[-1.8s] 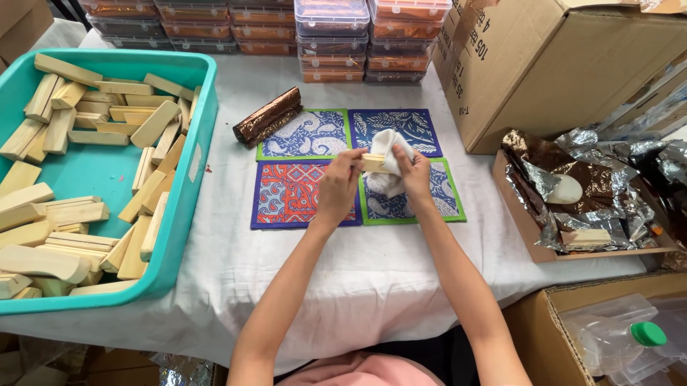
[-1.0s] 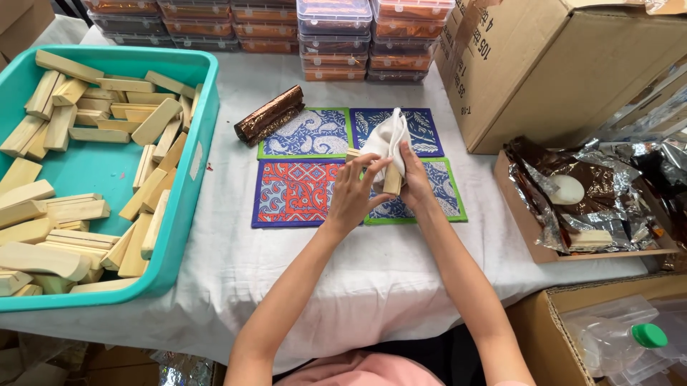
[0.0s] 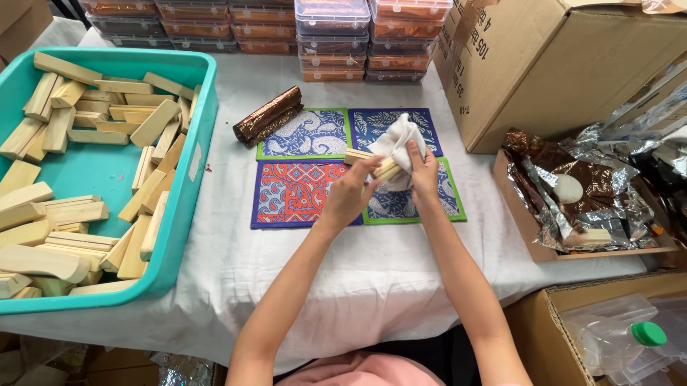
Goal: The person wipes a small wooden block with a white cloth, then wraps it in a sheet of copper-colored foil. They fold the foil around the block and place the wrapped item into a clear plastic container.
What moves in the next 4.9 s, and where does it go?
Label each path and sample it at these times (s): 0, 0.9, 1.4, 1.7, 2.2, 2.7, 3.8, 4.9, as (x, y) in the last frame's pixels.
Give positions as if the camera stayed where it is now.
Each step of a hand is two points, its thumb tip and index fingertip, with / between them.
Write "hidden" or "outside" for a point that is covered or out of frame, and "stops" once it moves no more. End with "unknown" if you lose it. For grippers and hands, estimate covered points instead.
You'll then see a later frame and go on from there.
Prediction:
white cloth: (399, 145) (368, 160) (382, 156) (385, 149) (397, 143) (385, 143) (372, 164) (425, 139)
small wooden block: (388, 169) (351, 144) (363, 157) (368, 171) (386, 174) (388, 182) (357, 154) (358, 161)
left hand: (379, 180)/(378, 153) (368, 178)/(361, 143) (363, 168)/(356, 145) (372, 182)/(369, 159) (380, 182)/(380, 163) (391, 198)/(394, 167) (369, 169)/(349, 137) (367, 164)/(356, 152)
right hand: (412, 140)/(405, 140) (374, 159)/(369, 146) (388, 150)/(381, 149) (391, 147)/(386, 145) (404, 143)/(402, 139) (401, 147)/(390, 146) (380, 154)/(369, 158) (436, 138)/(443, 129)

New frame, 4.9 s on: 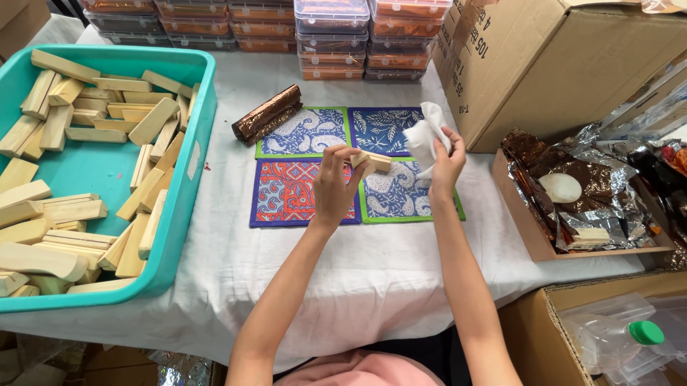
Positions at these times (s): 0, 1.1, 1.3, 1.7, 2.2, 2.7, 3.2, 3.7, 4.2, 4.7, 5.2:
white cloth: (426, 137) (462, 143) (466, 149) stops
small wooden block: (359, 160) (346, 156) (346, 157) (352, 159) (352, 159) (359, 160) (364, 161) (381, 154) (358, 171) stops
small wooden block: (377, 162) (377, 162) (377, 162) (368, 162) (378, 142) (366, 156) (371, 158) (374, 151) (356, 166) stops
left hand: (368, 163)/(356, 151) (354, 156)/(344, 148) (349, 154)/(343, 143) (345, 152)/(350, 138) (358, 158)/(353, 141) (358, 168)/(352, 155) (360, 168)/(356, 153) (371, 178)/(354, 147) (345, 182)/(339, 160) stops
right hand: (437, 137)/(444, 128) (427, 152)/(448, 133) (392, 153)/(403, 130) (373, 170)/(373, 152) (383, 156)/(388, 138) (371, 171)/(371, 152) (367, 175)/(367, 156) (378, 161)/(379, 149) (378, 168)/(383, 144) (375, 178)/(375, 156) (376, 182)/(376, 158)

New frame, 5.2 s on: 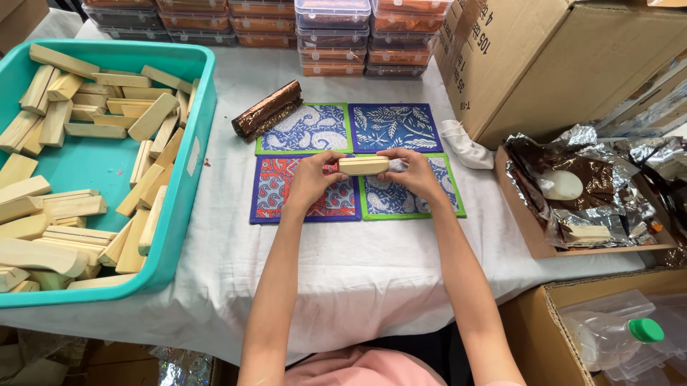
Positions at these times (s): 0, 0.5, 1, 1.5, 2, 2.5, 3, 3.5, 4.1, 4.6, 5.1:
copper and silver foil sheet: (589, 178) (589, 178) (589, 178) (589, 178) (589, 178) (589, 178) (560, 164) (559, 146) (512, 88) (376, 93) (361, 124)
left hand: (346, 178)/(343, 155) (349, 181)/(346, 154) (348, 180)/(346, 151) (349, 179)/(345, 147) (354, 168)/(342, 145) (354, 169)/(342, 143) (356, 172)/(342, 143) (355, 172)/(342, 142) (356, 167)/(342, 138) (338, 149)/(322, 125) (349, 163)/(326, 119)
right hand: (377, 178)/(377, 154) (380, 182)/(378, 156) (379, 182)/(379, 156) (380, 179)/(380, 153) (406, 134)/(414, 118) (566, 100)/(570, 89) (544, 164)/(551, 156) (581, 144)/(591, 137) (565, 86)/(569, 95) (407, 131)/(409, 129) (391, 158)/(393, 154)

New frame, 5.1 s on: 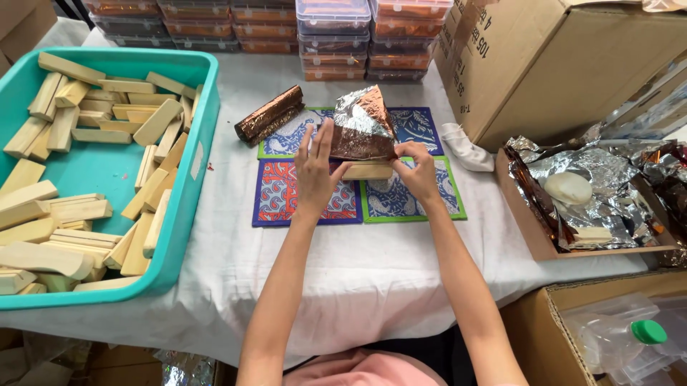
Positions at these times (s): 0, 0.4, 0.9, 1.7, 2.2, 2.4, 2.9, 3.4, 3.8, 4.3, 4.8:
small wooden block: (367, 173) (367, 173) (367, 173) (370, 171) (413, 147) (415, 138) (373, 166) (369, 174) stops
small wooden block: (367, 164) (367, 164) (367, 164) (370, 165) (417, 141) (419, 132) (374, 158) (369, 166) stops
copper and silver foil sheet: (363, 125) (363, 126) (354, 131) (355, 137) (359, 145) (360, 150) (356, 143) stops
left hand: (351, 165)/(328, 121) (357, 165)/(336, 125) (350, 161)/(348, 157) (346, 161)/(345, 159) (357, 178)/(358, 174) (370, 191)/(360, 185) (358, 168)/(349, 153) (355, 189)/(358, 165) (353, 185)/(357, 162) (355, 185)/(353, 151) (354, 188)/(352, 154)
right hand: (393, 159)/(395, 156) (392, 162)/(393, 161) (405, 140)/(409, 126) (377, 185)/(387, 138) (413, 161)/(429, 134) (414, 153)/(434, 131) (380, 176)/(387, 156) (376, 183)/(379, 164) (375, 179)/(379, 158) (374, 184)/(378, 152) (377, 188)/(380, 159)

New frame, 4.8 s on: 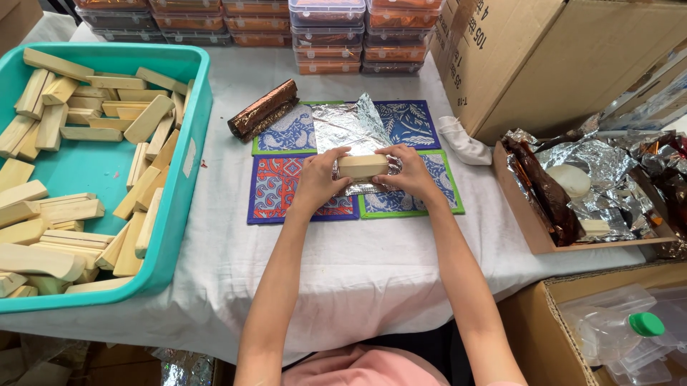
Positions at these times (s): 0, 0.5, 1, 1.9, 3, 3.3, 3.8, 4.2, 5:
copper and silver foil sheet: (352, 137) (352, 137) (352, 137) (353, 136) (351, 145) (352, 148) (355, 148) (355, 150) (355, 154)
left hand: (350, 183)/(348, 148) (351, 182)/(348, 148) (363, 198)/(357, 180) (353, 177)/(354, 159) (357, 180)/(352, 164) (357, 178)/(348, 164) (364, 189)/(363, 167) (364, 180)/(362, 162) (365, 180)/(357, 163)
right hand: (373, 182)/(376, 153) (373, 182)/(376, 152) (374, 181)/(376, 153) (369, 192)/(372, 151) (372, 183)/(375, 160) (371, 181)/(380, 165) (371, 182)/(379, 166) (371, 173)/(374, 150) (369, 189)/(372, 167)

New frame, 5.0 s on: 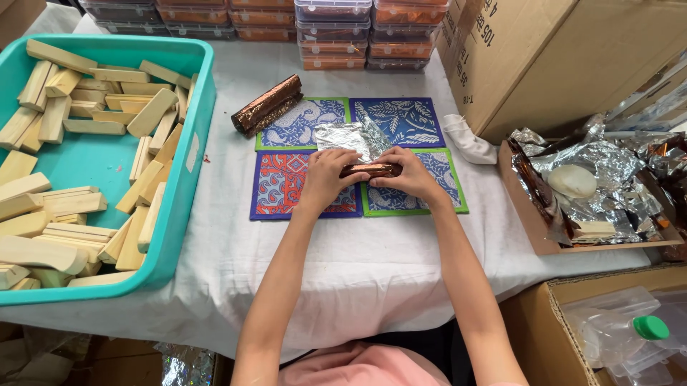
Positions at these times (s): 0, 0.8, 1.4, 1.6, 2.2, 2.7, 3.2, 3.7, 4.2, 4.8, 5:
copper and silver foil sheet: (359, 151) (358, 153) (359, 157) (361, 156) (359, 156) (361, 156) (360, 157) (362, 161) stops
left hand: (368, 177)/(360, 160) (364, 178)/(361, 160) (362, 189)/(359, 161) (363, 190)/(359, 163) (363, 186)/(354, 162) (363, 186)/(351, 158) (359, 184)/(347, 161) (363, 178)/(345, 169) (361, 176)/(344, 170) (362, 172)/(347, 156) (364, 176)/(355, 163)
right hand: (372, 187)/(375, 164) (369, 184)/(371, 156) (372, 187)/(373, 157) (369, 186)/(376, 155) (366, 188)/(367, 155) (369, 186)/(368, 158) (368, 183)/(373, 159) (370, 175)/(379, 164) stops

